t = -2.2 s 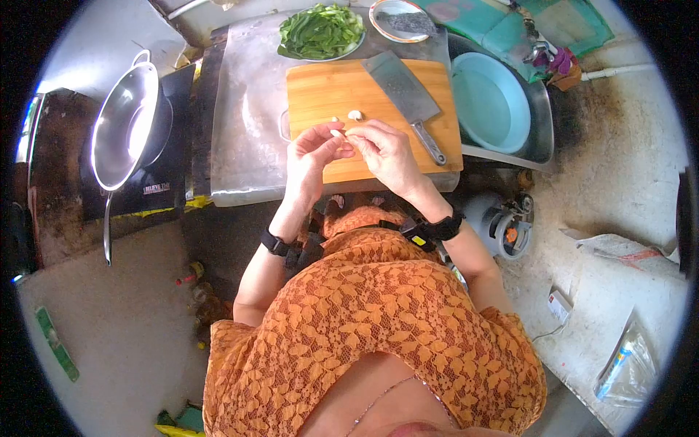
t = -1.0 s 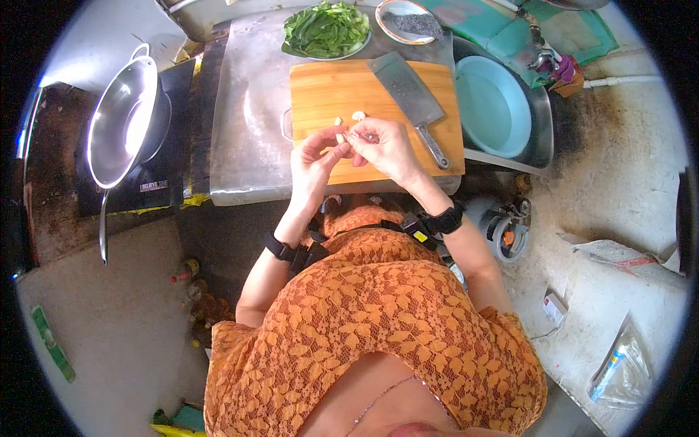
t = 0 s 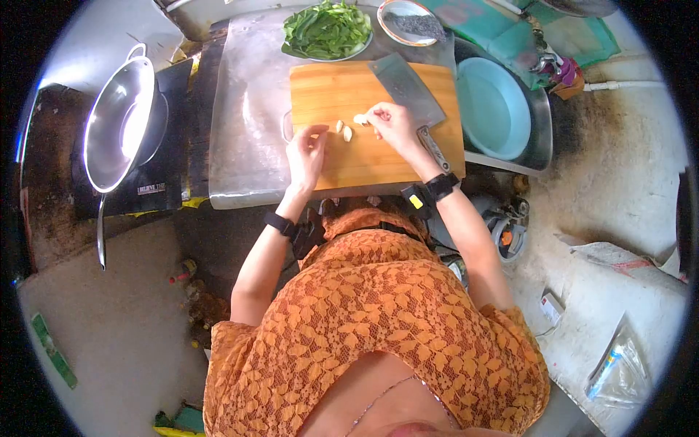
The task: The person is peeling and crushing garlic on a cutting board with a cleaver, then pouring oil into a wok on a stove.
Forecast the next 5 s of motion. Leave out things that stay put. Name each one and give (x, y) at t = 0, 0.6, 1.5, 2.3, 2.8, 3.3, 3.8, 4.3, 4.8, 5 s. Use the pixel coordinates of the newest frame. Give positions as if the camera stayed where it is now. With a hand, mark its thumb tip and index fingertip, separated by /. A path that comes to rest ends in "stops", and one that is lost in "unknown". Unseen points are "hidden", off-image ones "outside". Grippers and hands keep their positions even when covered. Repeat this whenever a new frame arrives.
medium garlic clove: (360, 119) (357, 120) (363, 120) (362, 110) (379, 110) (376, 118) (377, 128) (390, 130) (426, 132) (438, 133)
left hand: (324, 134)/(325, 129) (353, 123)/(354, 117) (344, 129)/(346, 124) (361, 112)/(364, 109) (369, 110)/(370, 106) (367, 110)/(368, 115) (367, 122)/(370, 124) (379, 125)/(383, 125) (433, 128)/(433, 130) (436, 125)/(436, 127)
right hand: (372, 115)/(370, 117) (361, 123)/(362, 123) (366, 121)/(367, 121) (372, 114)/(369, 118) (385, 112)/(382, 118) (386, 122)/(380, 125) (381, 134)/(382, 135) (400, 133)/(398, 142) (484, 119)/(483, 114) (555, 92)/(552, 88)

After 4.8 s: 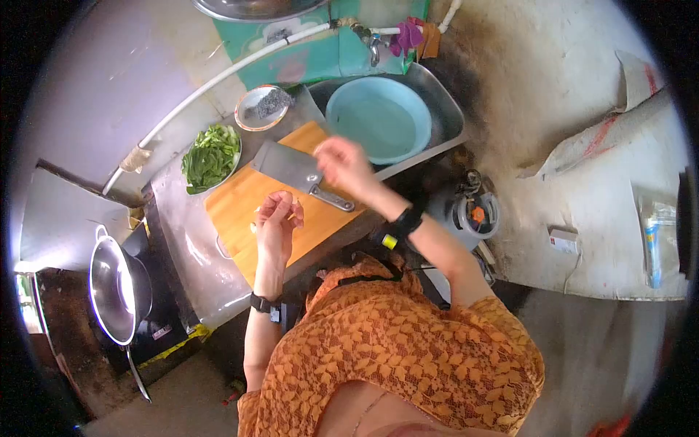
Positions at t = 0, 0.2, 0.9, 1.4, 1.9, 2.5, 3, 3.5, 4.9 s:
medium garlic clove: (280, 203) (290, 198) (258, 206) (250, 234) (307, 262) (454, 305) (514, 295) (537, 295) hidden
left hand: (284, 196)/(286, 197) (282, 193)/(286, 193) (242, 210)/(247, 204) (235, 232)/(243, 229) (297, 257)/(305, 256) (463, 320)/(466, 310) (521, 302)/(519, 299) (546, 296)/(543, 298) (586, 318)/(588, 315)
right hand: (325, 154)/(322, 151) (394, 66)/(390, 65) (308, 145)/(304, 142) (251, 240)/(242, 237) (312, 268)/(310, 266) (479, 305)/(474, 304) (523, 306)/(521, 304) (544, 304)/(544, 303) (591, 320)/(589, 318)

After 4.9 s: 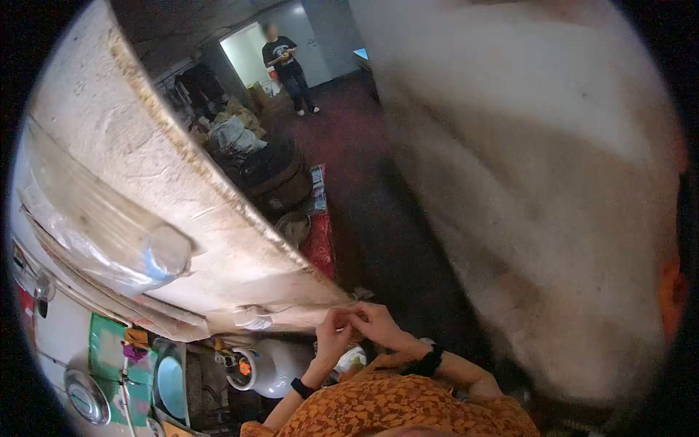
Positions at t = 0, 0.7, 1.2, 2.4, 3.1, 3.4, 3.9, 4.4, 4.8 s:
medium garlic clove: hidden (366, 266) hidden hidden hidden outside stops
left hand: (350, 321)/(347, 314) (359, 263)/(366, 259) (300, 354)/(305, 345) outside outside outside outside outside outside
right hand: (352, 315)/(354, 313) (383, 258)/(381, 262) (325, 335)/(329, 340) outside outside outside outside outside outside

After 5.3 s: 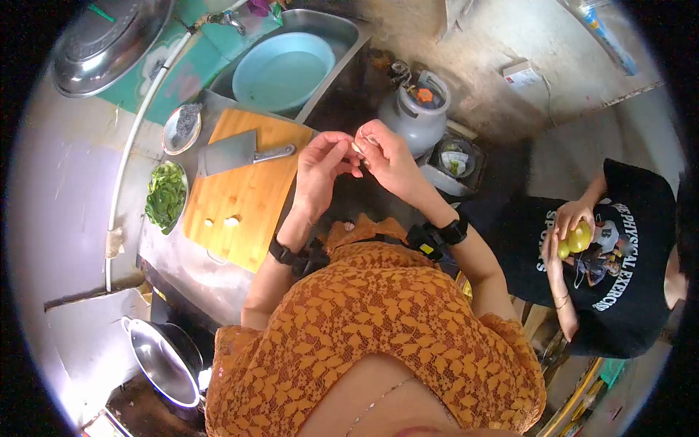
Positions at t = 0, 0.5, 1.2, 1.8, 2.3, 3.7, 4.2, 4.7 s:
small garlic clove: (356, 147) (327, 113) (340, 138) (342, 141) (345, 138) hidden hidden hidden
left hand: (348, 145)/(349, 141) (325, 118)/(324, 114) (332, 143)/(331, 136) (332, 142)/(334, 134) (335, 140)/(345, 133) (354, 164)/(354, 161) (416, 146)/(414, 145) (418, 144)/(417, 144)
right hand: (363, 141)/(364, 144) (349, 112)/(350, 111) (345, 135)/(346, 141) (351, 140)/(351, 141) (351, 142)/(352, 139) (460, 159)/(459, 161) (465, 154)/(463, 156) (466, 154)/(465, 154)

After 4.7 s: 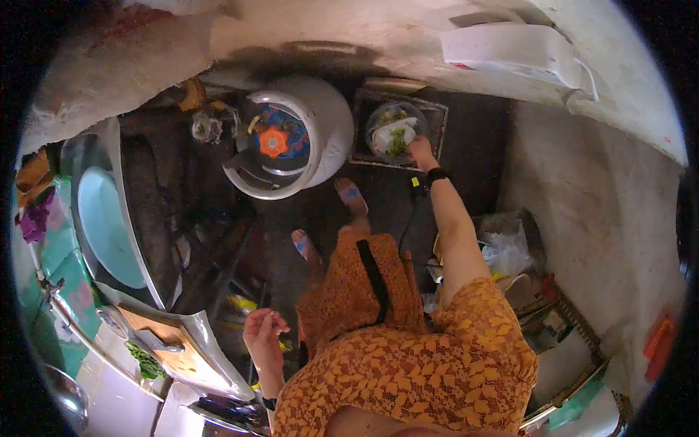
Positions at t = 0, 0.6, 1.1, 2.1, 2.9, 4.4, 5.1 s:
steel cleaver: (154, 341) (154, 341) (154, 341) (154, 341) (154, 341) (161, 365) (173, 364)
left hand: (268, 315)/(268, 311) (273, 308)/(273, 304) (270, 309)/(270, 306) (209, 399)/(208, 399) (184, 391)/(185, 389) (192, 379)/(184, 382) (187, 376)/(181, 377)
right hand: (409, 142)/(408, 141) (409, 141)/(411, 132) (416, 142)/(414, 135) (118, 320)/(125, 325) (98, 288)/(98, 280) (171, 385)/(166, 378) (178, 382)/(177, 374)

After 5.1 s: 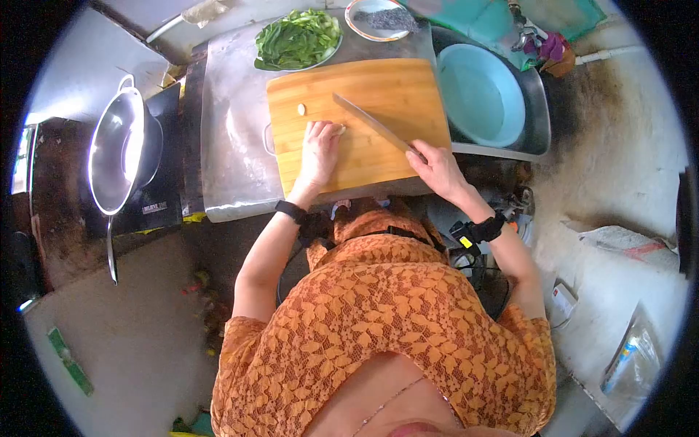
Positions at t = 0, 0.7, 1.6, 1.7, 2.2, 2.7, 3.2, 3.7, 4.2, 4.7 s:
steel cleaver: (378, 127) (373, 141) (366, 129) (366, 135) (364, 137) (366, 138) (362, 136) (367, 137) (370, 133) (361, 141)
left hand: (338, 137)/(339, 126) (336, 135)/(337, 131) (336, 135)/(334, 134) (335, 135)/(333, 133) (334, 136)/(333, 134) (333, 137)/(333, 135) (332, 138)/(333, 135) (304, 145)/(301, 139) (325, 141)/(325, 136) (323, 140)/(322, 139)
right hand: (410, 154)/(415, 153) (415, 162)/(420, 159) (401, 150)/(408, 146) (402, 154)/(410, 150) (400, 157)/(410, 153) (398, 158)/(409, 158) (396, 159)/(405, 156) (399, 159)/(409, 157) (401, 158)/(410, 156) (396, 159)/(405, 155)

